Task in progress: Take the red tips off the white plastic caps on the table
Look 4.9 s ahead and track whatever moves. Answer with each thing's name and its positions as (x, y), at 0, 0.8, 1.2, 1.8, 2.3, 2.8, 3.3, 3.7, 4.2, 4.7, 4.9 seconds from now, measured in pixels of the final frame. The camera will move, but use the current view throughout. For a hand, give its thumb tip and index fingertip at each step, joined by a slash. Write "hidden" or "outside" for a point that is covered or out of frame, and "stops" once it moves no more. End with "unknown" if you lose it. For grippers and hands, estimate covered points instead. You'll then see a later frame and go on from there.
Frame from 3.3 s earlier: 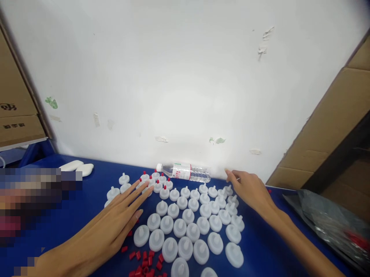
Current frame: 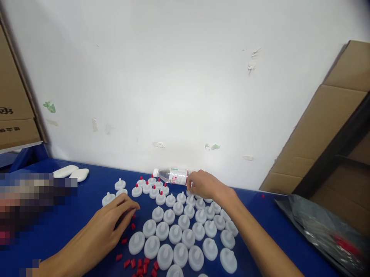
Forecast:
white plastic cap: (165, 190) (163, 190) (143, 214) (131, 222) (161, 193) (175, 190) hidden hidden hidden hidden hidden
white plastic cap: (161, 199) (161, 199) (161, 199) (161, 199) (161, 199) (161, 199) (159, 196) (145, 219) (158, 192) (174, 191) hidden
red tip: (165, 185) hidden hidden (122, 224) hidden hidden hidden hidden hidden hidden hidden
red tip: (161, 192) (161, 192) (161, 192) (161, 192) (161, 192) (161, 192) (147, 206) (131, 221) hidden hidden hidden
left hand: (135, 209)/(139, 214) (132, 204)/(139, 195) (132, 208)/(134, 205) (132, 220)/(132, 231) (131, 208)/(116, 238) (139, 210)/(134, 221) (138, 210)/(137, 217) (136, 219)/(139, 226) (130, 200)/(118, 226) (136, 214)/(140, 215) (135, 213)/(140, 212)
right hand: (185, 192)/(187, 186) (163, 186)/(167, 197) (145, 221)/(138, 210) (131, 245)/(139, 217) (162, 199)/(159, 199) (182, 188)/(169, 187) (156, 198)/(156, 204) (138, 240)/(139, 217) (156, 198)/(151, 202) (158, 191)/(156, 196) (150, 197)/(148, 198)

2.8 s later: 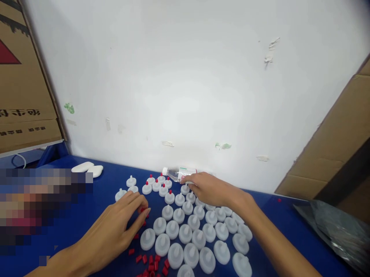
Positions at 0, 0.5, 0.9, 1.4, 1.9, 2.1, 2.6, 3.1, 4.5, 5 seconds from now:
white plastic cap: (169, 199) (169, 194) (156, 216) (168, 190) (183, 190) hidden hidden hidden hidden hidden
white plastic cap: (164, 191) (164, 191) (164, 191) (164, 191) (164, 191) (163, 192) (156, 199) (156, 207) hidden hidden
white plastic cap: (168, 184) (168, 184) (168, 184) (168, 184) (168, 184) (168, 184) (168, 184) (168, 184) (163, 185) (156, 199)
red tip: (170, 192) (157, 203) (142, 217) hidden hidden hidden hidden hidden hidden hidden
red tip: (164, 185) (164, 185) (164, 185) (164, 185) (164, 185) (159, 188) (143, 197) (141, 206) hidden hidden
red tip: (168, 178) hidden hidden hidden hidden hidden hidden hidden hidden (144, 201)
left hand: (150, 207)/(145, 217) (149, 207)/(148, 213) (148, 216)/(150, 223) (141, 196)/(130, 221) (147, 211)/(151, 212) (146, 209)/(150, 208) (144, 200)/(142, 206) (144, 206)/(140, 218) (148, 210)/(152, 212) (144, 204)/(148, 199)
right hand: (192, 187)/(178, 185) (166, 196)/(166, 202) (150, 236)/(151, 214) (167, 196)/(162, 200) (168, 189)/(166, 194) (160, 194)/(158, 196) (149, 208)/(148, 203) (152, 209)/(151, 216) (160, 189)/(159, 185) (152, 210)/(150, 199)

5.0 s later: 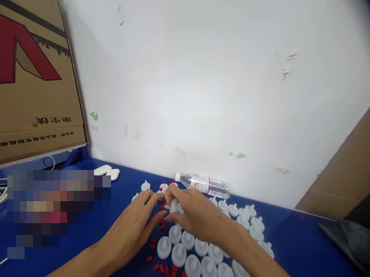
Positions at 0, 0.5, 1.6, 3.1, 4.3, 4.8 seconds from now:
white plastic cap: (173, 205) (183, 187) hidden hidden hidden hidden
white plastic cap: hidden hidden (174, 184) (168, 212) (180, 181) (175, 186)
left hand: (161, 210)/(165, 204) (160, 207)/(156, 223) (161, 212)/(164, 218) (162, 212)/(156, 229) (162, 197)/(157, 216) (156, 210)/(164, 206)
right hand: (169, 217)/(168, 205) (179, 194)/(173, 192) (169, 195)/(170, 185) (163, 229)/(174, 209) (178, 176)/(178, 182) (173, 200)/(174, 191)

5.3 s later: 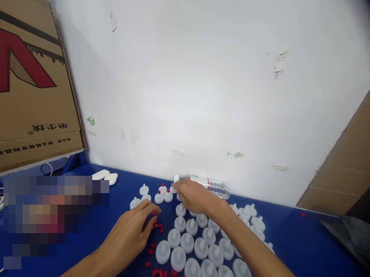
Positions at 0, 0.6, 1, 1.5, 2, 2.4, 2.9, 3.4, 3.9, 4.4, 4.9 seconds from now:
white plastic cap: (168, 197) (168, 197) (169, 194) (158, 206) (168, 195) (173, 189) (172, 202) hidden hidden hidden hidden
white plastic cap: (159, 199) (159, 199) (159, 199) (159, 199) (159, 199) (159, 199) (159, 199) (159, 201) (158, 211) (165, 195) (160, 212)
red tip: (168, 190) (162, 195) (156, 198) (148, 204) (141, 209) hidden hidden hidden hidden hidden hidden
left hand: (152, 215)/(161, 215) (153, 215)/(161, 213) (151, 204)/(158, 196) (152, 202)/(150, 210) (144, 193)/(139, 216) (153, 212)/(149, 229) (153, 213)/(157, 219) (151, 206)/(153, 210) (152, 205)/(154, 216) (155, 206)/(150, 221) (154, 214)/(155, 222)
right hand: (172, 202)/(172, 191) (177, 189)/(166, 191) (166, 198)/(167, 194) (160, 207)/(153, 206) (163, 198)/(144, 202) (170, 190)/(167, 190) (161, 192)/(165, 197) (153, 200)/(159, 205) (157, 219)/(164, 211) (164, 201)/(159, 201) (158, 193)/(157, 188)

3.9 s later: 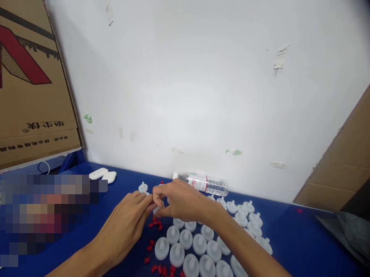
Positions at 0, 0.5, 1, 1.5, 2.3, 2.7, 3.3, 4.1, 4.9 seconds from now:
white plastic cap: (157, 209) (164, 193) (159, 209) stops
white plastic cap: hidden hidden hidden (160, 190) (159, 203) (168, 190) (157, 194) stops
left hand: (151, 202)/(153, 213) (154, 204)/(149, 219) (154, 211)/(154, 220) (148, 203)/(155, 207) (153, 200)/(150, 213) (147, 191)/(137, 216) (156, 218)/(153, 227) (135, 180)/(136, 186) (130, 176)/(131, 180)
right hand: (156, 217)/(163, 208) (163, 198)/(158, 198) (156, 191)/(156, 186) (157, 194)/(155, 192) (146, 221)/(161, 198) (164, 198)/(165, 200) (162, 195)/(155, 195) (248, 164)/(251, 171) (329, 184)/(321, 186)

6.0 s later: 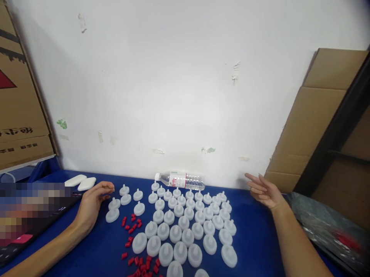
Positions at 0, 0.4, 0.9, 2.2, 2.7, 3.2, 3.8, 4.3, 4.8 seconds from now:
right hand: (257, 175)/(249, 177) (263, 173)/(245, 166) (273, 171)/(251, 164) (268, 171)/(248, 162) (268, 170)/(248, 162) (264, 168)/(247, 163) (259, 167)/(248, 163) (260, 171)/(250, 161) (247, 169)/(239, 168)

